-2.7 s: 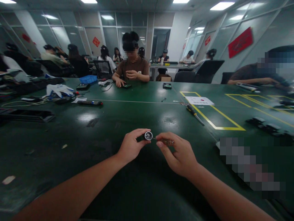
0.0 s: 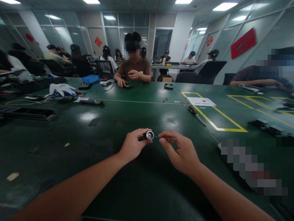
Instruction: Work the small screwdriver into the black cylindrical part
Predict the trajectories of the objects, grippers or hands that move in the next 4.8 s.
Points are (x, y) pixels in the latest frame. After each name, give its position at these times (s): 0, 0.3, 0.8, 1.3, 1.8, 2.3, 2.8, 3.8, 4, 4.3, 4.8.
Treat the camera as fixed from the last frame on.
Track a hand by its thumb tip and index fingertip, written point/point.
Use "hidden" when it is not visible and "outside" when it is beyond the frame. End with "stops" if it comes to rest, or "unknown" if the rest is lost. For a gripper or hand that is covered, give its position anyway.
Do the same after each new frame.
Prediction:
small screwdriver with amber handle: (167, 139) (169, 132) (156, 149) (161, 147) (154, 151) (153, 153) (167, 140) (150, 153) (151, 153) (161, 149) (162, 143)
right hand: (161, 139)/(158, 137) (166, 130)/(162, 131) (153, 151)/(146, 147) (155, 147)/(149, 143) (155, 152)/(148, 153) (150, 157)/(144, 154) (163, 140)/(158, 137) (149, 155)/(142, 152) (149, 156)/(140, 150) (155, 148)/(148, 143) (158, 143)/(153, 141)

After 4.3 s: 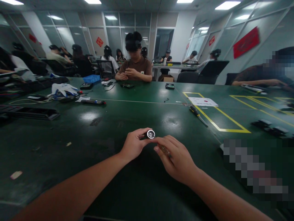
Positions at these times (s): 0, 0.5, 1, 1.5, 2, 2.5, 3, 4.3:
small screwdriver with amber handle: (163, 149) (163, 143) (168, 143) (157, 154) (167, 142) (169, 131) (170, 135) (170, 135)
right hand: (156, 148)/(150, 143) (160, 143)/(155, 141) (161, 143)/(157, 141) (154, 155)/(148, 152) (159, 142)/(154, 140) (169, 125)/(165, 129) (165, 134)/(161, 137) (165, 132)/(161, 135)

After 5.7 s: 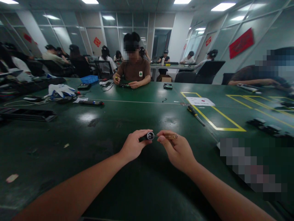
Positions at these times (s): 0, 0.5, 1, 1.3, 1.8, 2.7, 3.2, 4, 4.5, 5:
small screwdriver with amber handle: (167, 136) (169, 130) (167, 132) (168, 134) (168, 130) (168, 129) (165, 138) (166, 136) (166, 132) (165, 135)
right hand: (161, 135)/(157, 136) (166, 126)/(163, 129) (163, 129)/(160, 132) (162, 133)/(158, 134) (168, 127)/(162, 123) (169, 125)/(167, 127) (162, 138)/(158, 137) (162, 137)/(159, 135) (163, 132)/(160, 131) (161, 136)/(158, 134)

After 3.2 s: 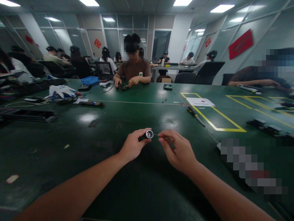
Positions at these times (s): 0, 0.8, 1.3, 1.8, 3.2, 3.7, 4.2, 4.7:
black cylindrical part with silver rim: (148, 134) (149, 134) (148, 133) (146, 134) (144, 136) (144, 136) (142, 135) (141, 135)
small screwdriver with amber handle: (165, 138) (166, 137) (166, 133) (165, 136) (163, 133) (165, 134) (157, 144) (167, 134)
small dark round insert: hidden hidden hidden hidden hidden hidden (147, 134) (153, 145)
left hand: (151, 139)/(153, 129) (150, 139)/(153, 129) (148, 136)/(150, 128) (148, 140)/(150, 130) (148, 140)/(148, 137) (147, 140)/(147, 136) (145, 138)/(145, 135) (142, 137)/(144, 133)
right hand: (161, 138)/(158, 137) (162, 138)/(159, 136) (163, 133)/(160, 132) (161, 136)/(157, 135) (161, 131)/(158, 131) (164, 134)/(161, 133) (154, 147)/(148, 143) (163, 135)/(161, 133)

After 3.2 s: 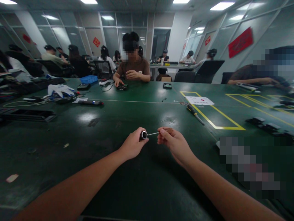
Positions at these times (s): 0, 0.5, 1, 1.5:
small screwdriver with amber handle: (162, 132) (164, 133) (156, 143) (166, 133)
small dark round insert: hidden hidden (146, 133) (152, 144)
left hand: (147, 139)/(147, 136) (146, 139)/(146, 135) (145, 137)/(145, 134) (142, 136)/(144, 132)
right hand: (160, 130)/(157, 131) (162, 133)/(160, 132) (153, 146)/(148, 142) (162, 134)/(160, 132)

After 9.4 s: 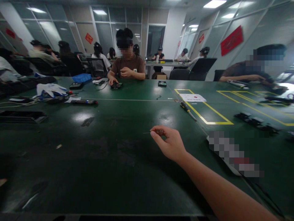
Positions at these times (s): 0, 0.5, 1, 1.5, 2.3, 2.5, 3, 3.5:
small screwdriver with amber handle: (157, 132) (157, 132) (157, 131) (173, 131) (161, 139) stops
right hand: (152, 132)/(151, 133) (152, 132)/(150, 133) (153, 132)/(151, 131) (172, 128)/(168, 128) (156, 139)/(154, 140) stops

